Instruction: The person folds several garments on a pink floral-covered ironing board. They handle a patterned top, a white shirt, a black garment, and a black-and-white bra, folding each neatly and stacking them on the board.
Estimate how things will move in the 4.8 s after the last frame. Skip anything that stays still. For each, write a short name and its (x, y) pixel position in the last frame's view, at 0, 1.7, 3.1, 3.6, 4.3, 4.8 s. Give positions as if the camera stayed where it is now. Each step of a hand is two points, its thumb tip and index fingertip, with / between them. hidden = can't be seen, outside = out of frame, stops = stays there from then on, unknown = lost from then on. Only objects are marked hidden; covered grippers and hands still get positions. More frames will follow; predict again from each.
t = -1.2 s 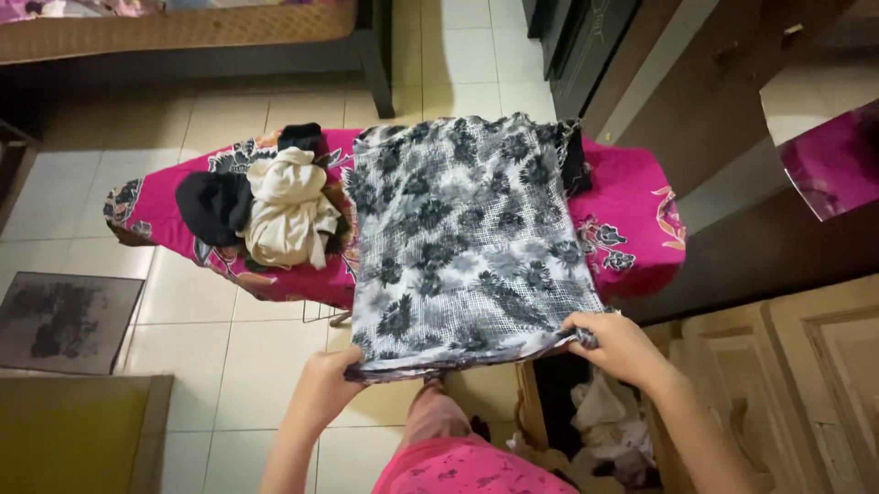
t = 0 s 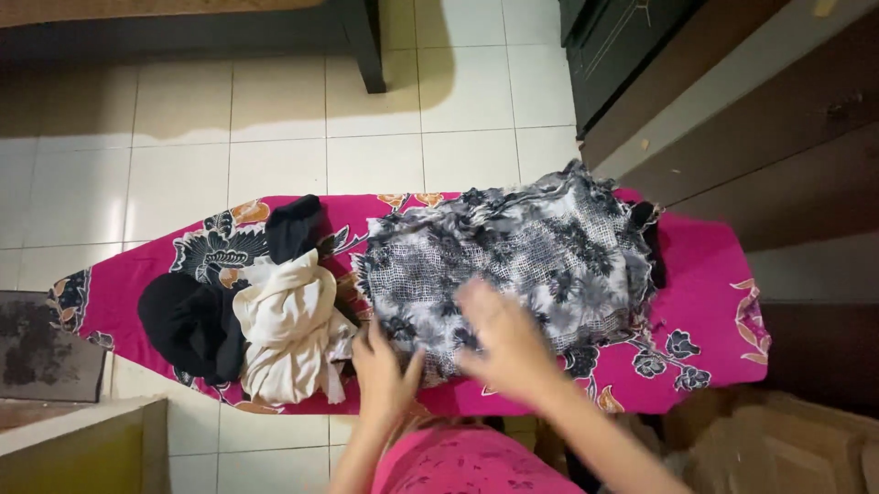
black-and-white patterned fringed scarf: (505, 274) outside (481, 331) (478, 317) (445, 338) (399, 339)
left hand: (422, 350)/(370, 314) outside (390, 306)/(386, 299) (528, 417)/(479, 343) (506, 421)/(447, 358) (394, 420)/(378, 408)

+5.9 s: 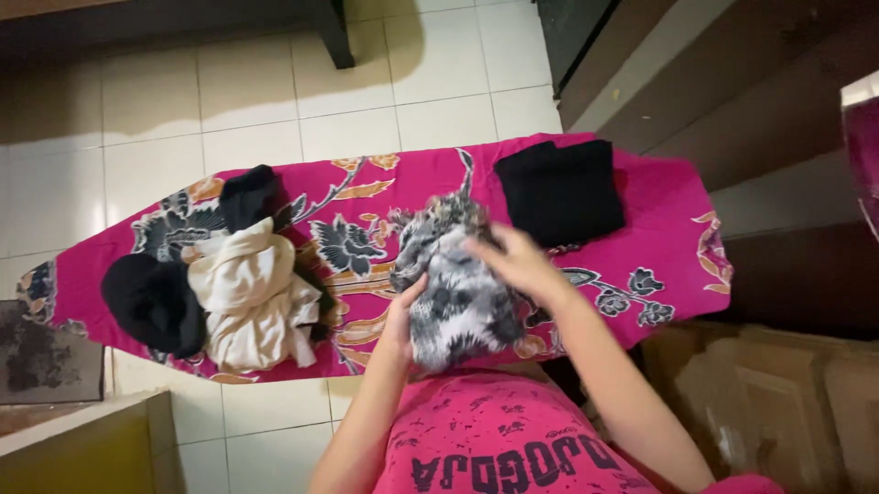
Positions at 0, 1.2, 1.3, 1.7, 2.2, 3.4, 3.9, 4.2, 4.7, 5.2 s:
black-and-white patterned fringed scarf: (456, 291) (506, 229) (525, 212) (556, 188) (553, 134) (522, 147) stops
folded black garment: (560, 192) (608, 194) (648, 180) (748, 148) (557, 198) (541, 213) (524, 227) stops
cream-white shirt: (254, 298) (254, 298) (254, 298) (254, 298) (254, 298) (254, 298) (276, 291) (291, 296) (369, 304) (442, 272)
black garment with white straps: hidden hidden hidden hidden hidden (173, 299) (173, 299) (173, 299) (199, 293) (256, 290)
left hand: (426, 277)/(453, 278) (475, 215)/(497, 214) (491, 200)/(510, 198) (517, 173)/(547, 183) (481, 180)/(513, 200) (471, 239)/(438, 200) (226, 307)/(193, 279) (216, 300)/(186, 280) (293, 314)/(265, 259) (254, 253)/(261, 259)
right hand: (473, 244)/(477, 229) (628, 187)/(623, 178) (671, 176)/(665, 167) (781, 144)/(787, 116) (576, 189)/(569, 179) (491, 197)/(523, 151) (219, 313)/(217, 244) (258, 278)/(266, 234) (345, 235)/(333, 218) (442, 220)/(422, 213)

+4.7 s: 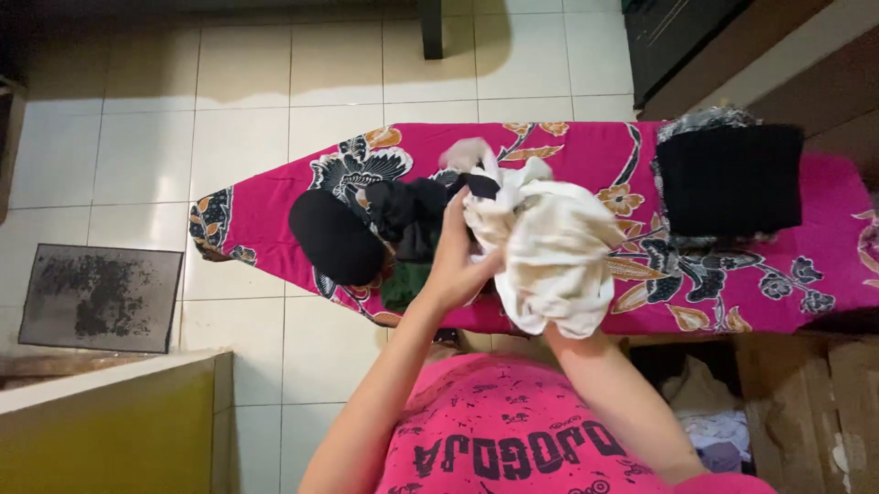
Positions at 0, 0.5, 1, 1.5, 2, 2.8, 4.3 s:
cream-white shirt: (549, 250) (616, 229) (600, 216) (626, 182) (644, 225) (760, 267) (573, 421)
black garment with white straps: (419, 213) (439, 226) (446, 232) stops
left hand: (499, 245)/(469, 191) (436, 192)/(435, 200) (581, 235)/(572, 193) (491, 217)/(487, 194) (483, 215)/(483, 190) (485, 226)/(490, 197) (526, 407)/(548, 383)
right hand: (562, 172)/(537, 159) (650, 169)/(619, 164) (683, 140)/(645, 146) (862, 105)/(792, 101) outside/(840, 163) outside (658, 445)/(632, 430)

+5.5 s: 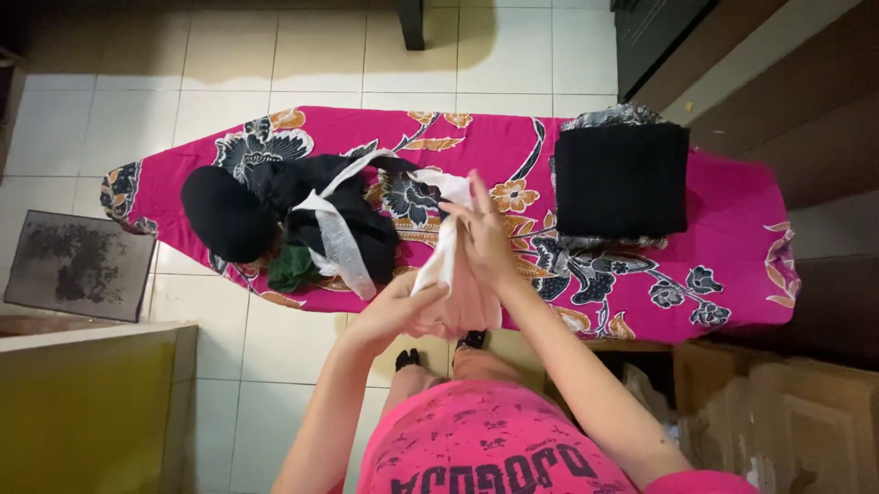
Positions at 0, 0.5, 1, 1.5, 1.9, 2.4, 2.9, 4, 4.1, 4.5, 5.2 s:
cream-white shirt: (453, 281) (430, 302) (332, 327) (325, 297) (400, 390) (312, 466) (404, 451) (480, 313) (489, 309) (527, 312) (512, 130)
left hand: (445, 288)/(449, 289) (353, 300)/(347, 291) (7, 199)/(88, 161) outside (259, 267)/(275, 217) outside/(293, 459) (242, 467)/(254, 425) (154, 217)/(148, 217) (153, 232)/(152, 221) (261, 292)/(272, 280) (250, 28)/(324, 21)
right hand: (459, 217)/(447, 203) (523, 245)/(502, 248) (603, 368)/(600, 355) (652, 381)/(650, 357) (594, 403)/(557, 373) outside/(351, 325) (475, 336)/(596, 284) (812, 271)/(787, 258) (861, 252)/(835, 240) outside/(878, 234) outside/(783, 0)

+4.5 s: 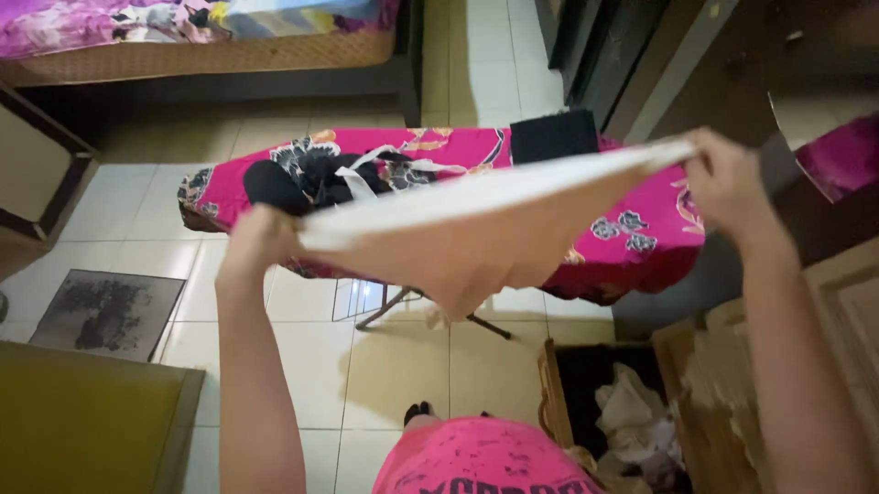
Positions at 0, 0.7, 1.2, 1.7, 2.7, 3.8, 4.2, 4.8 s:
cream-white shirt: (481, 226) (465, 118) (427, 205) (422, 91) outside (450, 168) (446, 150) (446, 187)
left hand: (288, 231)/(296, 227) (310, 57)/(351, 63) (367, 174)/(376, 183) (321, 75)/(328, 83) outside (357, 119)/(369, 114) (342, 106)/(345, 84) (271, 139)/(263, 95)
right hand: (695, 152)/(682, 144) (658, 20)/(610, 44) (502, 170)/(493, 175) (547, 46)/(537, 51) outside (546, 96)/(540, 93) (558, 101)/(552, 80) (686, 149)/(694, 130)

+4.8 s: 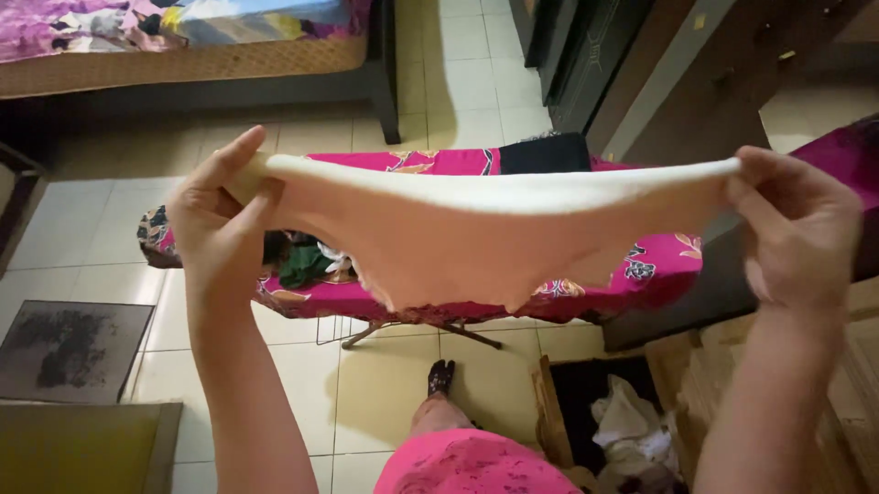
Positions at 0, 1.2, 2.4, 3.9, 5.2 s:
cream-white shirt: (474, 231) (484, 249) (492, 229) (434, 45) (438, 235)
left hand: (274, 185)/(261, 134) (495, 229)/(504, 209) (448, 234)/(424, 217) (384, 9)/(368, 2) (399, 251)/(383, 236)
right hand: (729, 183)/(740, 164) (496, 198)/(501, 196) (588, 145)/(582, 144) outside (495, 216)/(494, 208)

